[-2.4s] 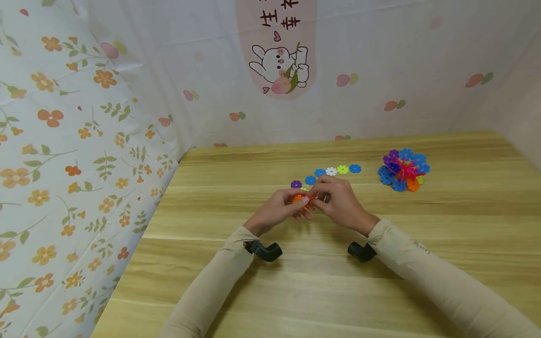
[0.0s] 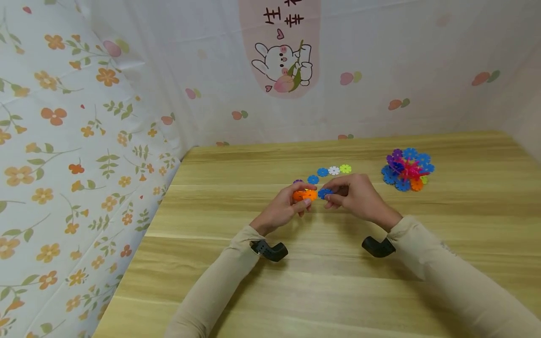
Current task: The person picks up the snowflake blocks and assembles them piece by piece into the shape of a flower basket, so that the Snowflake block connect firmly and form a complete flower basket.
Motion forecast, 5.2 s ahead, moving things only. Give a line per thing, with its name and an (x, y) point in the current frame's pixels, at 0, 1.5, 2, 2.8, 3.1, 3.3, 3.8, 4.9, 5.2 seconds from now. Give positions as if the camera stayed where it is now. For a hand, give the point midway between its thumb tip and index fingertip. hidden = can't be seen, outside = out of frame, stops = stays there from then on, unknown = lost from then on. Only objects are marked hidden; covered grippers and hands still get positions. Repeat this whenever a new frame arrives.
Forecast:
orange snowflake block: (299, 195) (300, 196) (302, 198) (298, 204) (291, 204) (293, 204) (293, 204) (294, 200) (292, 198)
orange snowflake block: (311, 195) (312, 196) (313, 197) (308, 204) (301, 202) (303, 203) (304, 204) hidden hidden
blue snowflake block: (325, 193) (324, 193) (324, 193) (320, 201) (312, 199) (313, 200) (314, 201) (314, 196) (312, 194)
yellow-green snowflake block: (346, 169) (346, 169) (346, 169) (346, 169) (346, 170) (347, 170) (347, 170) (336, 185) (332, 192)
left hand: (317, 194) (319, 195) (321, 196) (321, 205) (314, 203) (315, 204) (315, 203) (319, 199) (317, 196)
right hand: (327, 196) (326, 198) (327, 199) (323, 208) (338, 185) (347, 173) (348, 173) (338, 186) (334, 195)

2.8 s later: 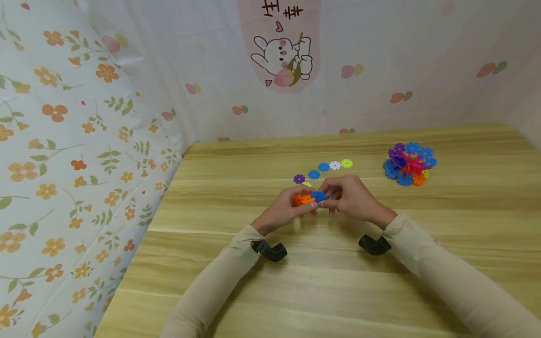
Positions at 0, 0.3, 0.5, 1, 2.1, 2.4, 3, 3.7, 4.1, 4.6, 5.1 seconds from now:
orange snowflake block: (298, 199) (291, 200) (292, 200) (293, 200) (294, 195) (292, 193) (299, 202) (295, 207) (287, 205) (291, 205) (294, 207)
orange snowflake block: (308, 199) (301, 198) (303, 199) (304, 200) hidden hidden hidden hidden hidden (294, 197) (298, 199)
blue snowflake block: (319, 196) (311, 194) (312, 195) (313, 196) (313, 191) (311, 189) (312, 187) (307, 191) (298, 189) (302, 188) (304, 191)
yellow-green snowflake block: (347, 163) (347, 165) (347, 165) (347, 165) (336, 180) (332, 187) (322, 187) (316, 191) (308, 189) (311, 185) (311, 185)
left hand: (321, 200) (314, 198) (315, 200) (315, 199) (319, 195) (317, 192) (318, 189) (316, 192) (304, 191) (310, 183) (314, 183)
right hand: (323, 203) (338, 180) (348, 168) (349, 168) (338, 182) (334, 191) (328, 190) (320, 195) (328, 184) (336, 173) (341, 174)

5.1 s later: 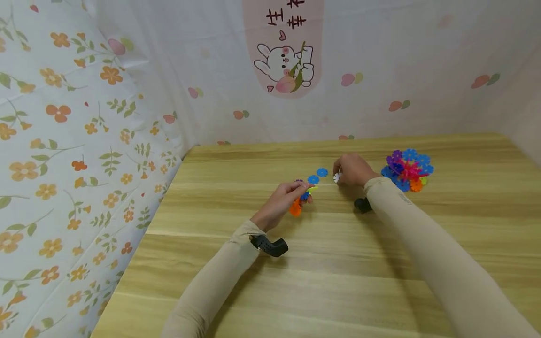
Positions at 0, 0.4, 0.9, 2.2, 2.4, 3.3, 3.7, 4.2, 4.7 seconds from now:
orange snowflake block: (295, 210) (296, 211) hidden (296, 197) (296, 197) (297, 200) hidden hidden hidden
white snowflake block: (336, 177) (338, 179) (332, 183) (329, 191) (328, 191) (326, 193) (319, 194) stops
left hand: (315, 186) (317, 192) (320, 191) (321, 193) (321, 193) (322, 195) stops
right hand: (340, 179) (342, 180) (338, 184) (335, 194) (335, 194) (330, 197) (323, 197) (332, 176) (326, 174)

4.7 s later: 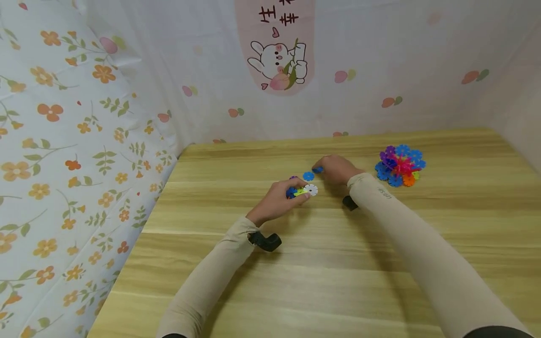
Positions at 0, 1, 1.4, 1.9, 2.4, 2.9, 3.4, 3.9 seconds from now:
white snowflake block: (310, 190) (312, 187) (308, 183) (305, 180) stops
blue snowflake block: (318, 170) (325, 172) (324, 173) (323, 177) (317, 181) stops
left hand: (314, 192) (314, 189) (311, 185) stops
right hand: (321, 170) (327, 174) (327, 173) (324, 179) (323, 183) stops

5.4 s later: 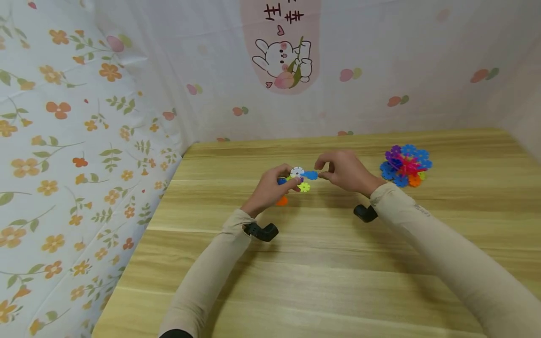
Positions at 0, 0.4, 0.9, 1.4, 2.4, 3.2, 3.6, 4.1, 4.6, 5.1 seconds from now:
orange snowflake block: (282, 201) (287, 200) (293, 206) (294, 204) hidden (299, 208) (283, 204) (278, 204) (280, 207) (280, 209)
blue snowflake block: (281, 181) (285, 183) (291, 194) hidden hidden hidden hidden hidden hidden hidden
yellow-green snowflake block: hidden (294, 181) (292, 183) (291, 186) (292, 189) (295, 191) (283, 186) hidden hidden hidden
white snowflake block: (298, 174) (300, 175) (295, 176) (296, 177) (300, 184) (300, 186) (288, 180) (282, 177) stops
blue snowflake block: (309, 175) (311, 175) (307, 175) (308, 176) (311, 185) (310, 187) (298, 179) (292, 176) stops
blue snowflake block: hidden hidden (318, 179) (324, 177) (322, 183) (320, 186) (309, 178) (303, 175) stops
yellow-green snowflake block: (304, 187) (304, 187) (304, 187) (304, 187) (304, 187) (304, 187) (304, 187) (302, 186) (308, 188) (318, 178)
left hand: (304, 178) (308, 178) (309, 177) (315, 177) (317, 186) (319, 189) (306, 181) stops
right hand: (320, 174) (315, 179) (320, 179) (330, 178) (328, 184) (323, 187) (318, 183) (307, 185) (312, 187) (322, 181)

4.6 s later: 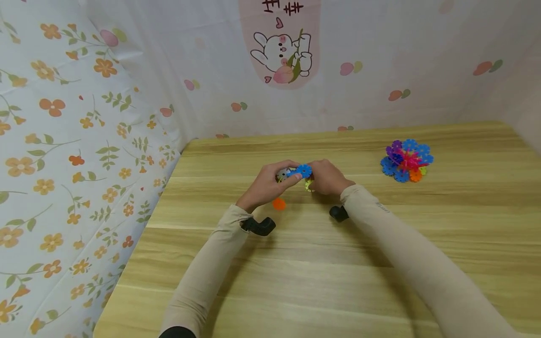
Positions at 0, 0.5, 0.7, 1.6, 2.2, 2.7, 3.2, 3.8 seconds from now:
orange snowflake block: (280, 205) (281, 206) (282, 206) (290, 221) (278, 210) (276, 204) (279, 205) (282, 207)
orange snowflake block: hidden hidden hidden (286, 212) (274, 203) (273, 198) (274, 199) (278, 201)
blue snowflake block: hidden hidden hidden (283, 202) (272, 196) hidden hidden hidden
blue snowflake block: (293, 173) (292, 173) (292, 171) (294, 175) (284, 171) (282, 169) (284, 172) (288, 173)
blue snowflake block: (304, 171) (303, 170) (304, 167) (307, 171) (294, 166) (292, 165) (294, 169) (298, 170)
yellow-green snowflake block: (309, 185) (318, 175) (320, 172) (314, 173) (304, 172) (303, 169) (305, 174) (309, 176)
purple snowflake block: hidden hidden hidden hidden (297, 175) (303, 178) (315, 181) (323, 181)
right hand: (312, 184) (322, 177) (324, 174) (319, 176) (313, 175) (305, 180) (318, 184) (327, 179)

